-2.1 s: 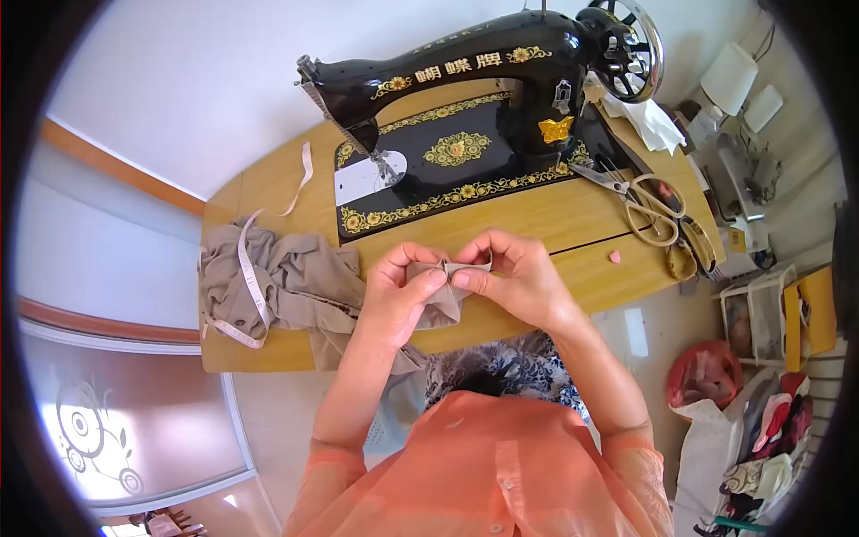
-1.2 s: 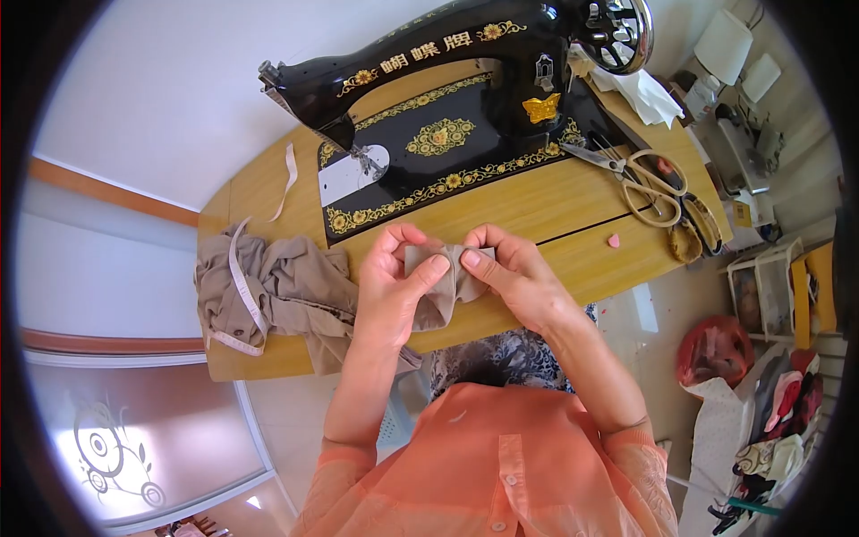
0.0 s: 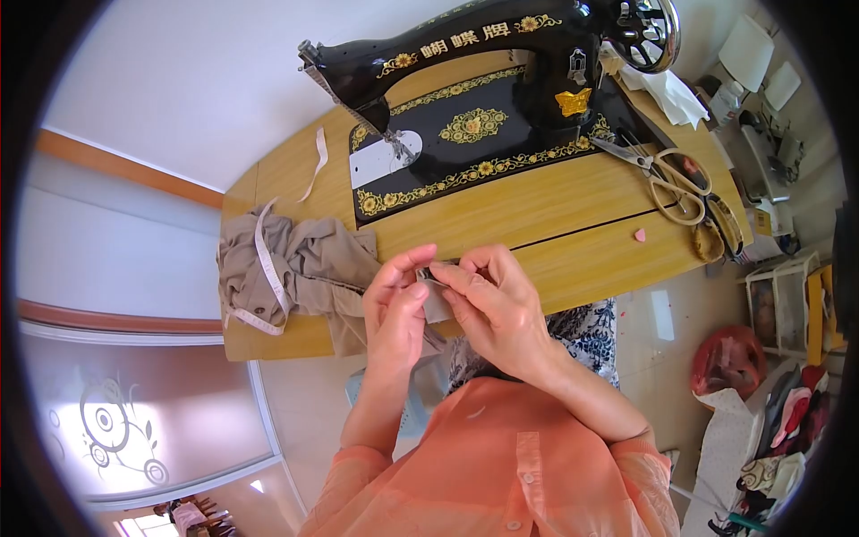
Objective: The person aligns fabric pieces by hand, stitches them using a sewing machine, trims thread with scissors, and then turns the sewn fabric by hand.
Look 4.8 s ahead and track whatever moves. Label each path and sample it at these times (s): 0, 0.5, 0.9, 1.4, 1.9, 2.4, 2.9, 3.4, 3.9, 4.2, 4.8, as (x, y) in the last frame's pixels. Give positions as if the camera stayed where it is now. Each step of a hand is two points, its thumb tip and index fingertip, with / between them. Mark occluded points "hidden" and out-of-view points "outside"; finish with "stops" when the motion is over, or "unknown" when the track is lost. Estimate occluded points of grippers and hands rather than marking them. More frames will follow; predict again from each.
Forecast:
left hand: (427, 278)/(421, 243) (442, 298)/(434, 261) (445, 293)/(438, 274) (455, 306)/(457, 316) (459, 303)/(461, 312) (465, 297)/(470, 313) (473, 304)/(478, 305) (478, 301)/(479, 305) (473, 294)/(471, 302) (473, 265)/(466, 259) (471, 253)/(462, 228)
right hand: (452, 293)/(440, 270) (459, 296)/(452, 278) (462, 291)/(459, 272) (475, 292)/(469, 285) (476, 294)/(469, 281) (488, 295)/(490, 287) (492, 298)/(499, 290) (500, 278)/(502, 274) (499, 269)/(504, 259) (470, 291)/(489, 256) (499, 240)/(500, 233)

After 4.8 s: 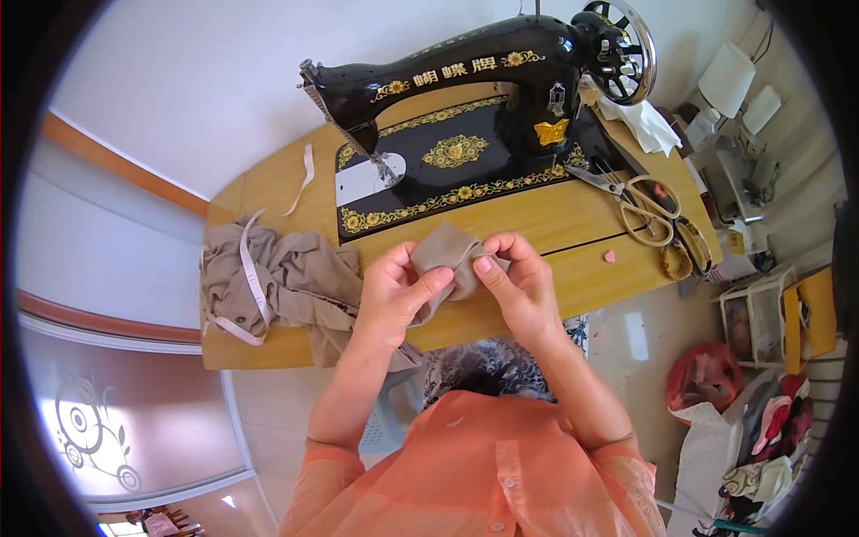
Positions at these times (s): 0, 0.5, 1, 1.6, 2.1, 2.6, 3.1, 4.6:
taupe fabric garment: (309, 282) (314, 278) (319, 280) (319, 282) (297, 281) (273, 285) (273, 274) (290, 248)
left hand: (449, 271)/(441, 248) (458, 273)/(449, 262) (453, 293)/(457, 277) (455, 293)/(474, 277) (463, 331)/(464, 307) (434, 287)/(436, 286) (363, 218)/(357, 220) (369, 213)/(372, 184)
right hand: (476, 259)/(476, 253) (466, 273)/(469, 259) (471, 287)/(464, 275) (474, 282)/(471, 280) (473, 252)/(468, 257) (443, 271)/(447, 268) (372, 217)/(380, 214) (411, 182)/(384, 174)

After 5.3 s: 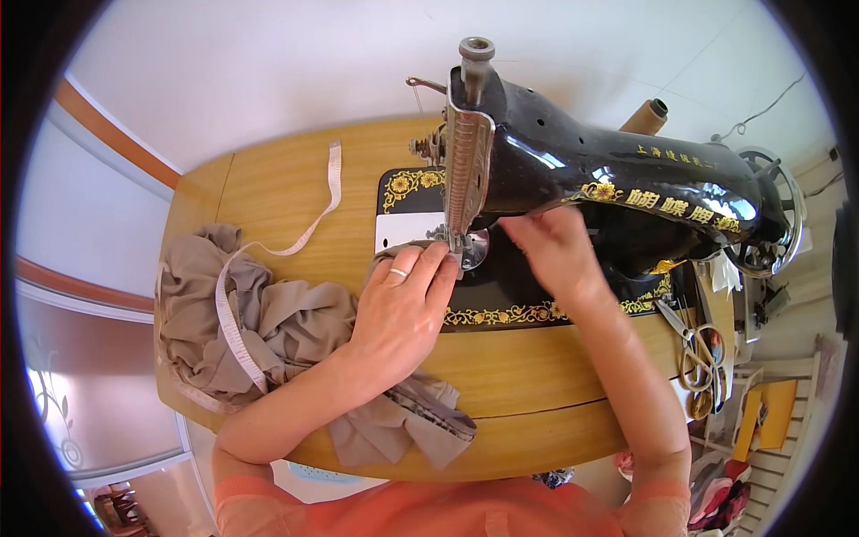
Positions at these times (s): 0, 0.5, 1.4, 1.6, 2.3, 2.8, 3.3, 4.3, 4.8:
taupe fabric garment: (302, 329) (303, 328) (307, 355) (300, 366) (295, 359) (296, 360) (324, 361) (331, 368) (287, 354)
small pink tailor's chalk: (661, 401) (661, 401) (661, 401) (661, 401) (711, 356) (735, 329) (726, 337) (726, 337) hidden
left hand: (426, 298)/(450, 259) (426, 297)/(450, 258) (429, 296)/(453, 266) (431, 294)/(454, 266) (425, 291)/(452, 266) (429, 294)/(451, 268) (428, 290)/(455, 264) (398, 263)/(420, 238) (428, 286)/(448, 262)
right hand: (504, 222)/(494, 217) (491, 124)/(479, 122) (617, 397)/(631, 371) (562, 437)/(591, 387) (655, 417)/(663, 404) (732, 330)/(729, 327) (623, 441)/(617, 441) (524, 450)/(519, 448) (624, 454)/(625, 452)

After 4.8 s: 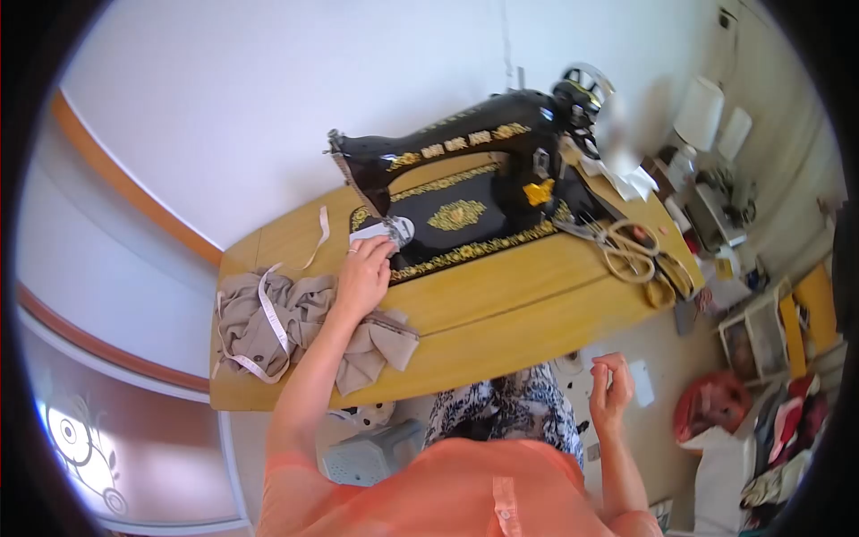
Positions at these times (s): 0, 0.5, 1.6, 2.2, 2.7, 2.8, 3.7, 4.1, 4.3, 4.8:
taupe fabric garment: (303, 317) (300, 299) (308, 277) stops
left hand: (383, 263)/(390, 245) (366, 255)/(376, 234) (379, 247)/(375, 225) (388, 260)/(390, 248) (388, 259)/(390, 249) (385, 263)/(388, 251) (389, 263)/(388, 252) (390, 266)/(393, 255) (390, 268)/(395, 252) (388, 274)/(395, 254)
right hand: (596, 364)/(595, 361) (397, 262)/(393, 250) (422, 269)/(403, 255) (422, 270)/(404, 255) (422, 269)/(404, 256) (421, 269)/(405, 256) (422, 272)/(407, 259) (422, 273)/(408, 259) stops

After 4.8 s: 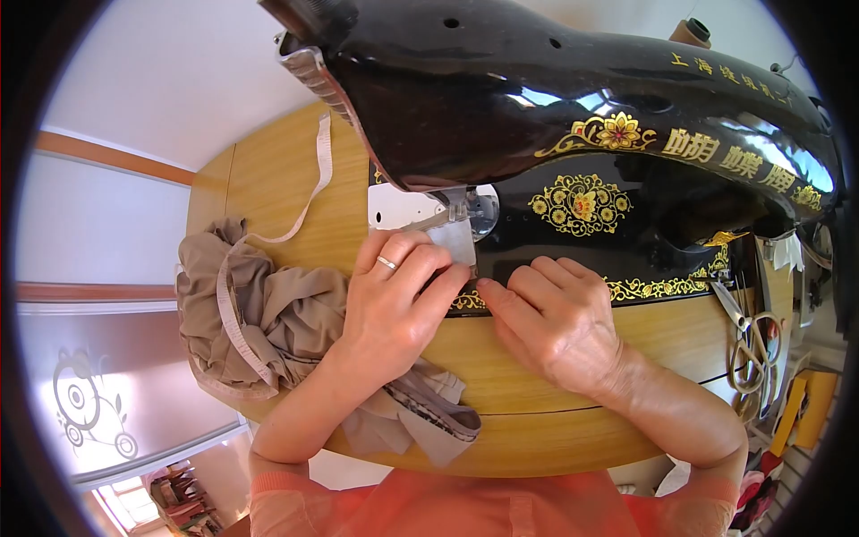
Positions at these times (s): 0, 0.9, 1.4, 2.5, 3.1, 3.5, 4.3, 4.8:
left hand: (438, 292)/(460, 268) (445, 287)/(463, 272) (443, 296)/(465, 272) (450, 306)/(457, 281) (452, 309)/(454, 282) (452, 310)/(453, 284) (454, 310)/(456, 282) (454, 305)/(455, 277)
right hand: (510, 314)/(498, 285) (512, 314)/(501, 285) (517, 308)/(503, 281) (509, 249)/(474, 230) (510, 252)/(473, 227) (510, 207)/(503, 194) (521, 184)/(513, 191) (513, 235)/(492, 230)

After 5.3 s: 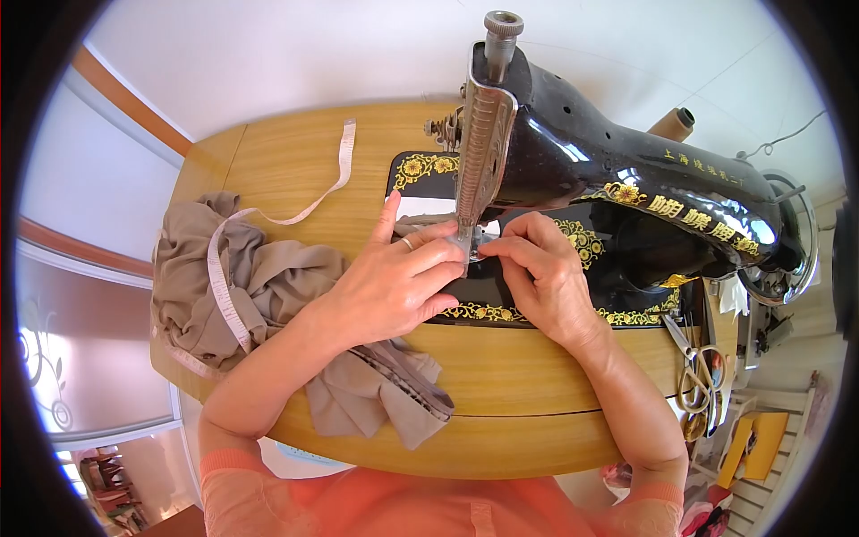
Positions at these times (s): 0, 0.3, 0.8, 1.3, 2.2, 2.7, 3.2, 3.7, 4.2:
right hand: (508, 258)/(492, 249) (506, 270)/(488, 262) (502, 277)/(483, 266) (499, 277)/(480, 264) (493, 281)/(476, 267) (483, 271)/(478, 259) (483, 260)/(489, 256) (526, 316)/(531, 320) (490, 266)/(472, 262)

